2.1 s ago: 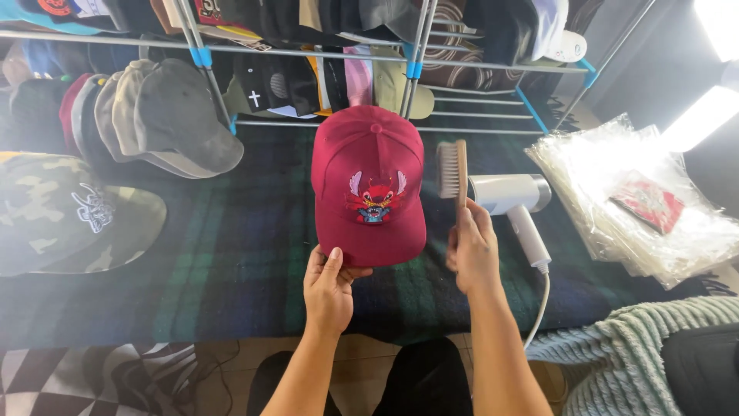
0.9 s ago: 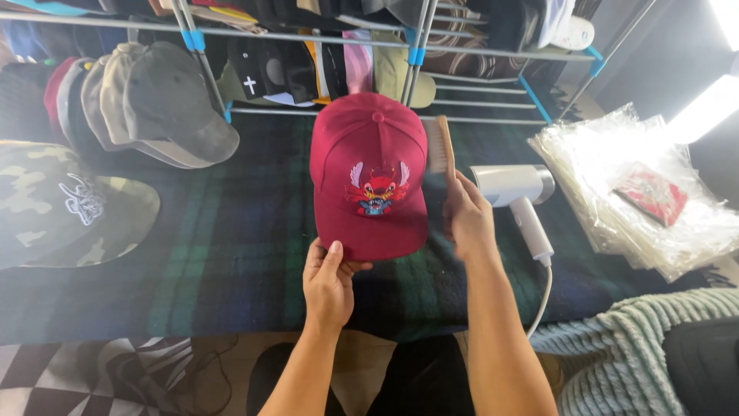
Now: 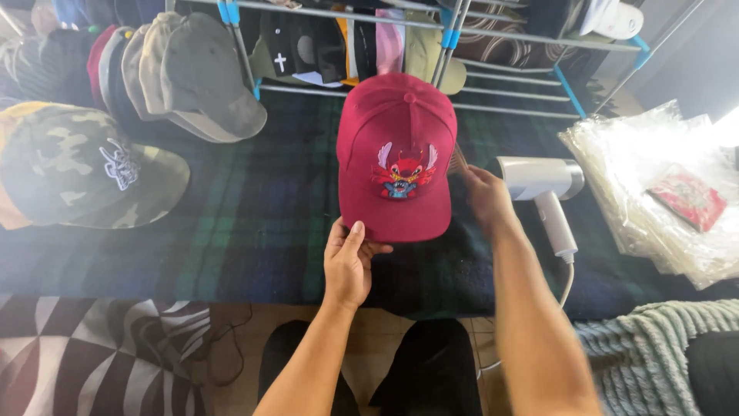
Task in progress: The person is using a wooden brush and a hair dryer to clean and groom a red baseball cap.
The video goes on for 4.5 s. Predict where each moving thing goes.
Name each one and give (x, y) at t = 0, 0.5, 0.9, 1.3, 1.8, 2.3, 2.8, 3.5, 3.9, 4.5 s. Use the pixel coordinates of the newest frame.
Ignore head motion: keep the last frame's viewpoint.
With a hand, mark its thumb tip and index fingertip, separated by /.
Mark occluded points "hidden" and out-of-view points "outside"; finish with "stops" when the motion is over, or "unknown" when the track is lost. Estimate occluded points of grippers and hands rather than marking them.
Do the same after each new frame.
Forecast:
wooden brush: (461, 161) (472, 172) (460, 112) (360, 183) (348, 210) (449, 221) (422, 211) (485, 108) (476, 173) (461, 133)
left hand: (357, 223)/(360, 213) (357, 226)/(360, 218) (358, 225)/(361, 216) (360, 225)/(362, 213) (306, 232)/(352, 214) (349, 227)/(353, 210) stops
right hand: (464, 169)/(463, 170) (478, 212)/(481, 191) (475, 157)/(481, 129) (394, 218)/(391, 204) (379, 240)/(365, 213) (481, 254)/(479, 244) (459, 230)/(459, 216) (504, 133)/(502, 132) (482, 213)/(478, 205) (469, 149)/(464, 155)

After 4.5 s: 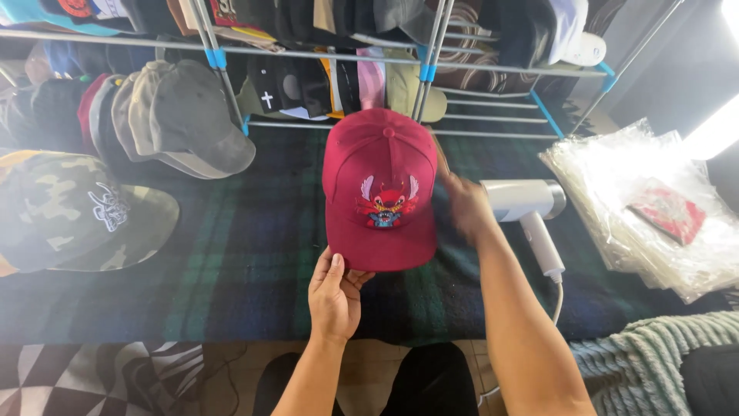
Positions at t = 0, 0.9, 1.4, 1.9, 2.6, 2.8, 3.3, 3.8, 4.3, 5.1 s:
red baseball cap: (380, 188) (387, 189) (382, 188) (382, 188) (381, 184) (382, 185) (386, 156) (389, 117) (471, 259) (390, 136)
wooden brush: (441, 162) (347, 196) (292, 200) (305, 201) (260, 231) (250, 216) stops
left hand: (336, 257)/(340, 241) (353, 220)/(339, 204) (302, 212)/(303, 217) (304, 212)/(304, 214) (247, 239)/(232, 245) (311, 221)/(303, 230) (335, 190)/(339, 198) (349, 188)/(361, 199) (349, 277)/(329, 215) (328, 110)/(328, 88)
right hand: (451, 176)/(447, 181) (437, 231)/(439, 217) (431, 191)/(447, 173) (437, 176)/(434, 161) (434, 219)/(427, 225) (432, 216)/(426, 223) (441, 185)/(437, 190) (422, 222)/(432, 189) (523, 150)/(550, 115) (436, 115)/(426, 107)

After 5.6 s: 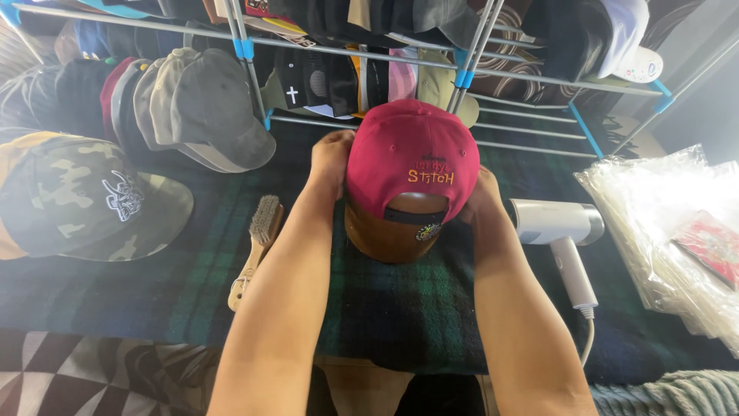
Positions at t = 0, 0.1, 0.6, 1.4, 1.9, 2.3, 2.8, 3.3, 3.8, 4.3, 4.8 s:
red baseball cap: (412, 159) (412, 159) (413, 160) (412, 172) (411, 172) (409, 172) (407, 171) (406, 174) (397, 179) stops
wooden brush: (256, 246) (256, 246) (256, 246) (256, 246) (256, 246) (256, 246) (256, 246) (253, 246) (252, 292) (394, 252) (254, 309)
left hand: (356, 137)/(360, 134) (339, 116)/(340, 121) (404, 212)/(345, 157) (352, 150)/(363, 133) (366, 186)/(342, 152) (403, 226)/(344, 163) (402, 229)/(343, 163) (286, 245)/(249, 222) (281, 274)/(281, 259) (357, 224)/(362, 212) (283, 215)/(339, 201)
right hand: (470, 150)/(459, 142) (481, 153)/(470, 146) (432, 208)/(482, 163) (480, 169)/(471, 163) (481, 179)/(462, 150) (462, 190)/(468, 156) (443, 199)/(464, 158) (473, 205)/(463, 188) (436, 251)/(432, 252) (455, 238)/(466, 198) (382, 281)/(374, 253)

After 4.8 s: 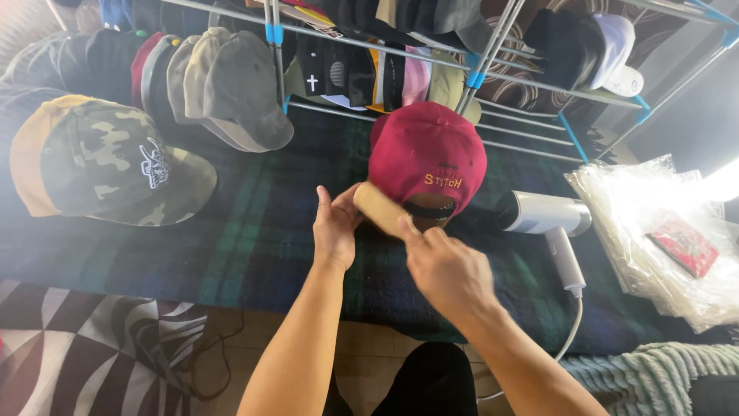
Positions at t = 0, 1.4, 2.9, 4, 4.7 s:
red baseball cap: (428, 157) (428, 157) (428, 157) (443, 158) (448, 156)
wooden brush: (388, 215) (427, 90) (445, 190) (471, 239) (499, 137)
left hand: (315, 188)/(364, 180) (316, 189)/(343, 180) (309, 186)/(343, 179) (408, 209)/(364, 170) (409, 208)/(375, 171)
right hand: (410, 249)/(404, 223) (429, 103)/(463, 114) (477, 226)/(476, 213) (461, 254)/(470, 245) (503, 150)/(499, 145)

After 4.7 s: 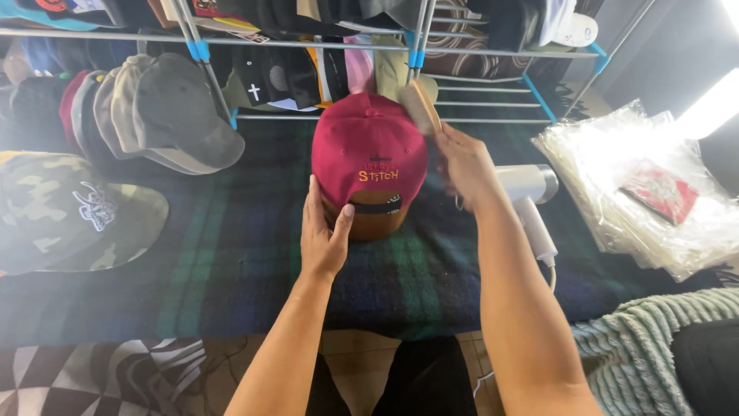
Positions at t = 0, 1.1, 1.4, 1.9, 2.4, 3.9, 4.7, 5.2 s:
wooden brush: (427, 119) (416, 213) (425, 224) (464, 150) (405, 100) (416, 216) (384, 201) (400, 187)
left hand: (352, 207)/(313, 175) (348, 207)/(312, 176) (347, 209)/(311, 180) (360, 210)/(313, 175) (360, 216)/(322, 179) (354, 213)/(325, 179) (346, 213)/(322, 181) (300, 204)/(318, 185)
right hand: (438, 131)/(437, 125) (401, 235)/(429, 210) (416, 238)/(440, 222) (476, 181)/(478, 159) (433, 119)/(432, 108) (413, 249)/(429, 223) (398, 240)/(397, 216) (416, 226)/(412, 204)

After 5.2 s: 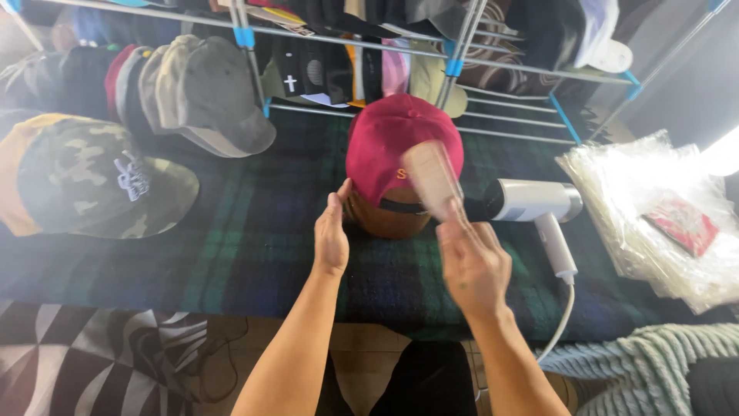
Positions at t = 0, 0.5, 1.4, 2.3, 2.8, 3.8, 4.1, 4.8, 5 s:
wooden brush: (439, 188) (388, 210) (404, 182) (500, 223) (467, 222) (471, 130) (471, 126) (501, 182) (405, 205)
left hand: (333, 196)/(351, 179) (299, 195)/(339, 178) (330, 192)/(343, 177) (335, 193)/(352, 175) (335, 193)/(350, 176) (392, 219)/(379, 185) (385, 217)/(376, 187) (380, 213)/(378, 193) (420, 245)/(403, 217)
right hand: (449, 229)/(449, 206) (417, 239)/(404, 224) (415, 221)/(416, 195) (515, 246)/(518, 228) (483, 242)/(483, 222) (483, 155)/(478, 146) (479, 143)/(467, 167) (496, 232)/(503, 208) (420, 261)/(429, 225)

